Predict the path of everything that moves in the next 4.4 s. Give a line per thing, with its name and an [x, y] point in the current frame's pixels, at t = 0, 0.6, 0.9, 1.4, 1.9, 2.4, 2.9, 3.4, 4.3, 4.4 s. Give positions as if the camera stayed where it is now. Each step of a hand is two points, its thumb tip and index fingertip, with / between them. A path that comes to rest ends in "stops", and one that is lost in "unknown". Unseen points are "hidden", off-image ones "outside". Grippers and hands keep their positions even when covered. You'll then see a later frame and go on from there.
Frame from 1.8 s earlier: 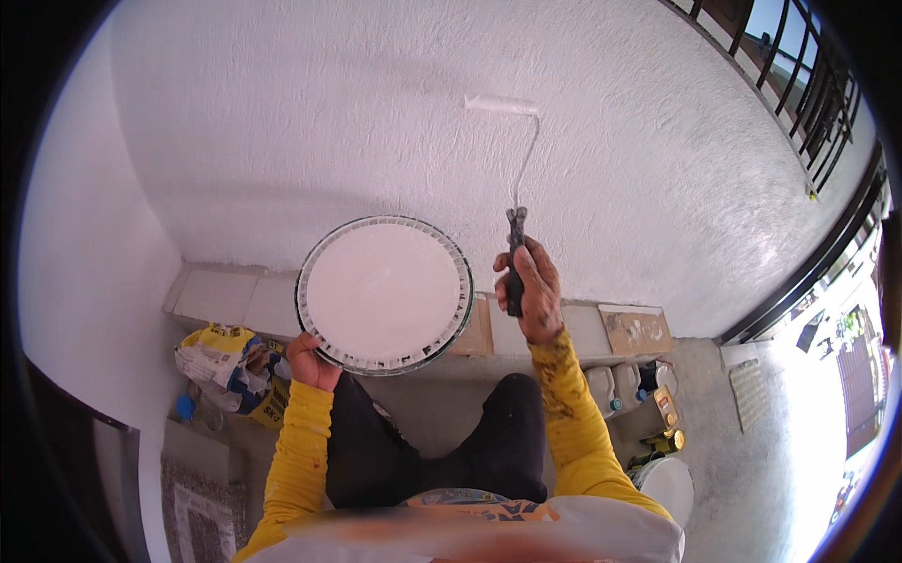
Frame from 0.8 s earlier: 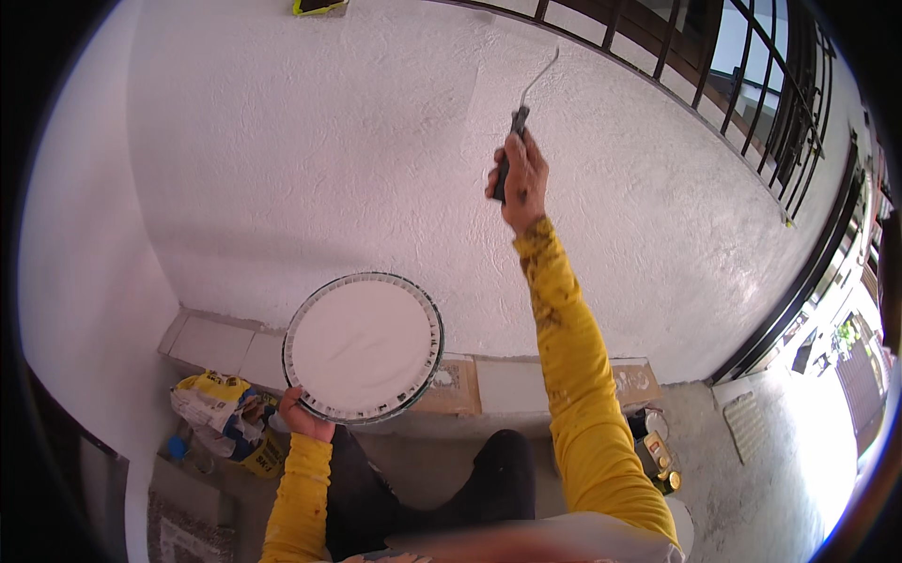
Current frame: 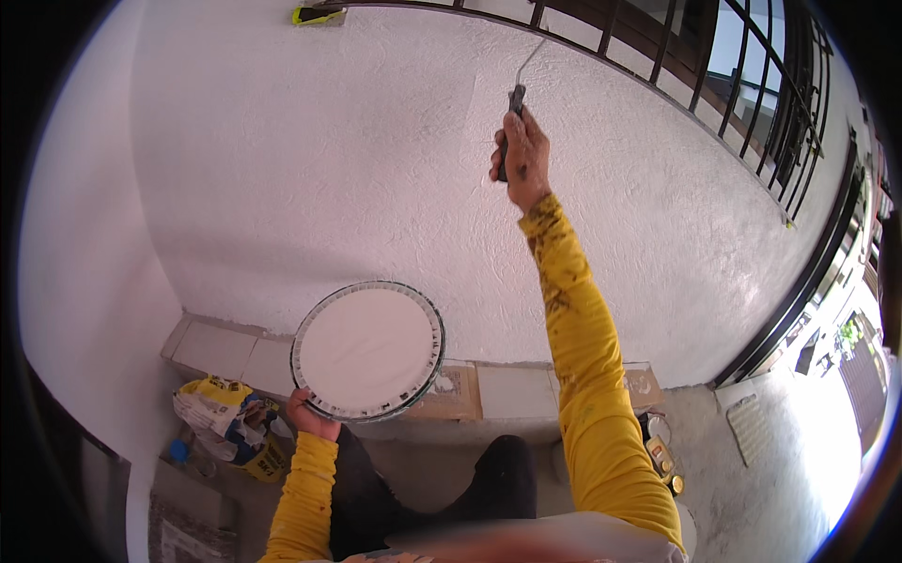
round paint-filled bucket lid: [366, 350] [363, 349] [360, 348] [333, 345] [332, 347] [333, 346] [329, 346] [324, 347] [282, 375] [279, 380]
mini paint roller with black handle: [519, 87] [506, 112] [507, 105] [482, 293] [453, 385] [462, 374] [458, 377] [470, 370] stops
left hand: [307, 391]/[316, 366] [303, 389]/[314, 365] [300, 391]/[309, 367] [289, 395]/[292, 370] [288, 395]/[289, 368] [289, 394]/[288, 367] [289, 396]/[285, 369] [285, 397]/[282, 372] [245, 423]/[239, 398] [242, 425]/[235, 402]
right hand: [510, 117]/[504, 127] [499, 135]/[494, 142] [495, 135]/[490, 135] [473, 321]/[481, 306] [446, 405]/[451, 396] [460, 389]/[459, 391] [455, 386]/[455, 388] [472, 372]/[466, 373] [469, 371]/[466, 375] [470, 375]/[467, 380]

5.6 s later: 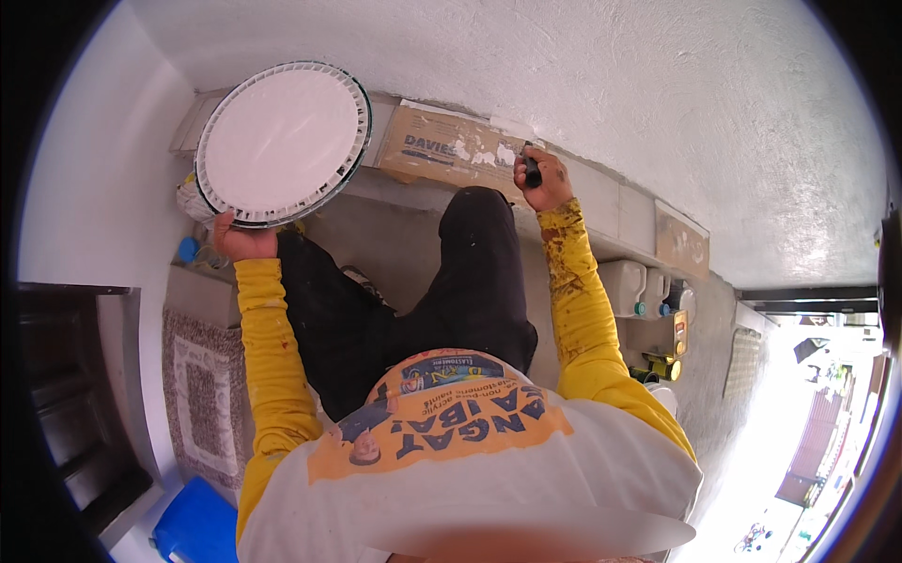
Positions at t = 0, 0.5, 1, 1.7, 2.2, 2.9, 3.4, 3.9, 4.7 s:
mini paint roller with black handle: [528, 148] [527, 150] [524, 162] [503, 139] [436, 138] [532, 150] [486, 131] [514, 144] [555, 161]
left hand: [230, 211]/[229, 181] [231, 212]/[227, 179] [231, 212]/[229, 181] [235, 211]/[232, 181] [250, 200]/[249, 167] [246, 199]/[244, 176] stops
right hand: [536, 151]/[529, 152] [529, 154]/[522, 155] [527, 194]/[525, 183] [525, 167]/[519, 140] [469, 160]/[459, 140] [546, 181]/[547, 154] [507, 154]/[501, 130] [531, 171]/[527, 148] [567, 186]/[562, 164]

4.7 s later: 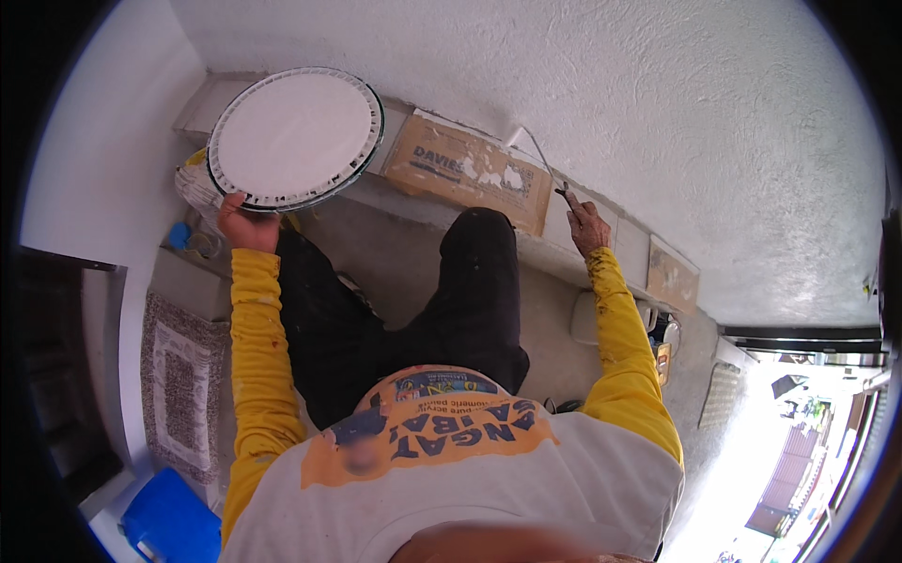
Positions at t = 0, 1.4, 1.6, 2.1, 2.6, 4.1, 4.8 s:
round paint-filled bucket lid: [295, 138] [293, 140] [294, 139] [301, 139] [312, 137] [345, 147] [343, 150]
mini paint roller with black handle: [560, 189] [483, 149] [537, 181] [552, 191] [692, 121] [741, 27] [549, 198]
left hand: [241, 195]/[244, 166] [239, 195]/[242, 168] [239, 196]/[243, 171] [241, 195]/[246, 163] [243, 194]/[251, 162] [260, 189]/[272, 161] [256, 186]/[276, 157]
right hand: [568, 214]/[567, 192] [500, 177]/[499, 156] [540, 207]/[545, 185] [552, 202]/[543, 205] [692, 161]/[674, 134] [725, 48]/[735, 37] [538, 218]/[550, 206]

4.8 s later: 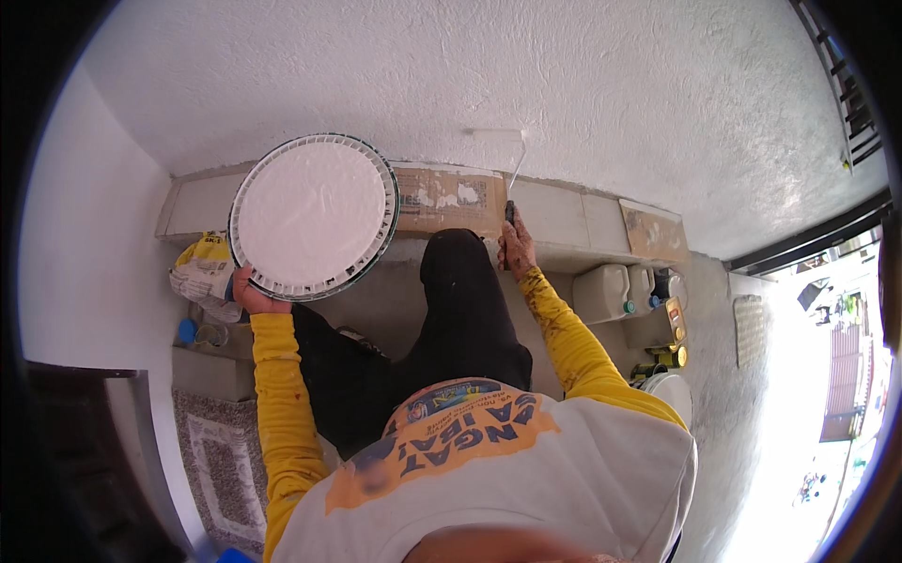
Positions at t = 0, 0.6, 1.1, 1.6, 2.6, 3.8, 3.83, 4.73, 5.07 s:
round paint-filled bucket lid: [313, 217] [312, 216] [315, 216] [314, 216] [314, 215] [306, 207] stops
mini paint roller with black handle: [509, 201] [528, 155] [549, 185] [511, 170] [510, 203] [395, 246] [396, 244] outside hidden
right hand: [504, 223]/[512, 209] [531, 176]/[523, 176] [551, 216]/[558, 186] [521, 203]/[528, 177] [512, 223]/[514, 209] [418, 271]/[403, 244] [426, 272]/[410, 246] outside outside

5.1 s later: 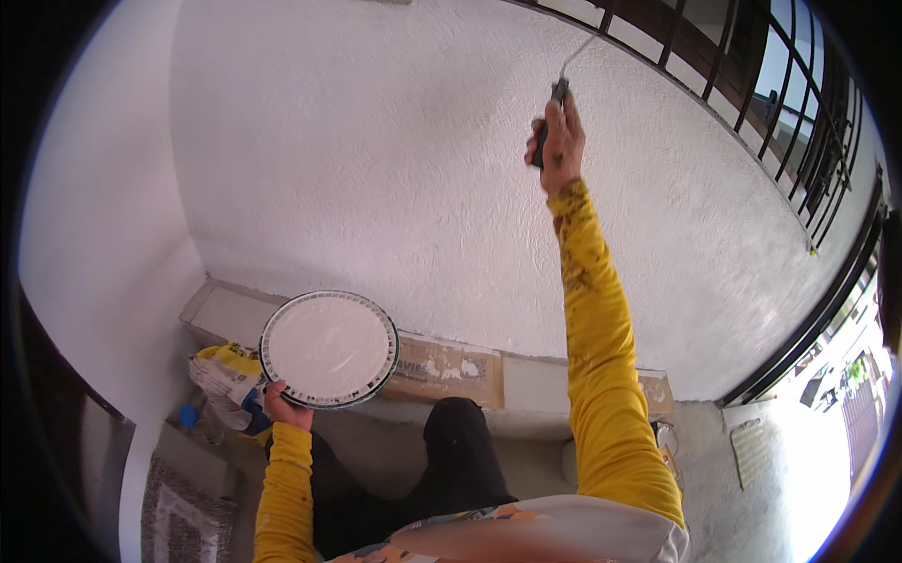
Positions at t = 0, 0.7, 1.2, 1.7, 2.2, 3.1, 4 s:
mini paint roller with black handle: [562, 80] [500, 266] [457, 367] [443, 376] [395, 401] [464, 358] [471, 334]
right hand: [552, 106]/[557, 93] [489, 291]/[502, 274] [448, 382]/[455, 376] [460, 404]/[453, 383] [410, 427]/[402, 407] [457, 383]/[467, 369] [470, 352]/[467, 353]

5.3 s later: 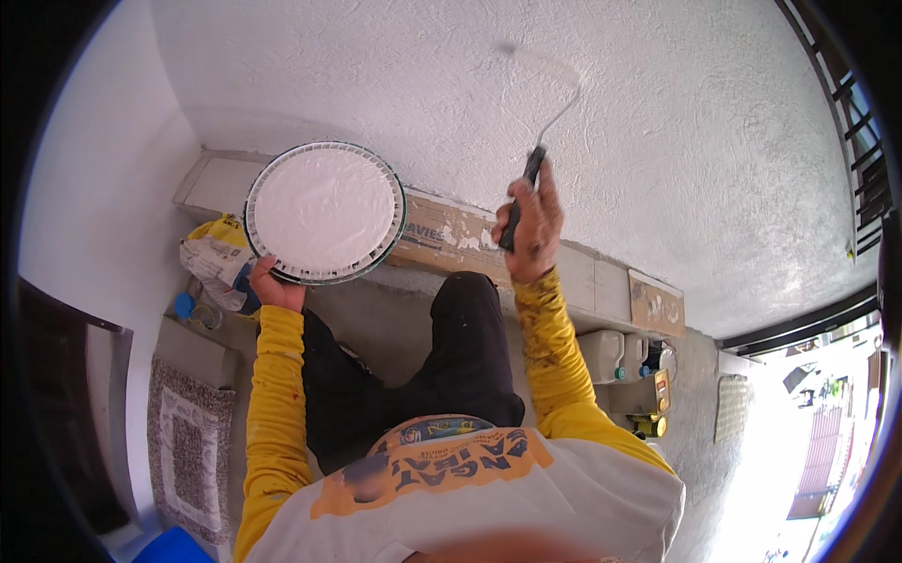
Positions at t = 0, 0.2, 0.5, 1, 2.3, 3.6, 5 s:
mini paint roller with black handle: [540, 146] [491, 212] [478, 228] [571, 88] [535, 150] [600, 150] [555, 192]
right hand: [525, 184]/[533, 159] [476, 242]/[493, 219] [467, 244]/[467, 239] [553, 124]/[565, 101] [518, 182]/[534, 161] [589, 192]/[586, 169] [542, 220]/[552, 201]

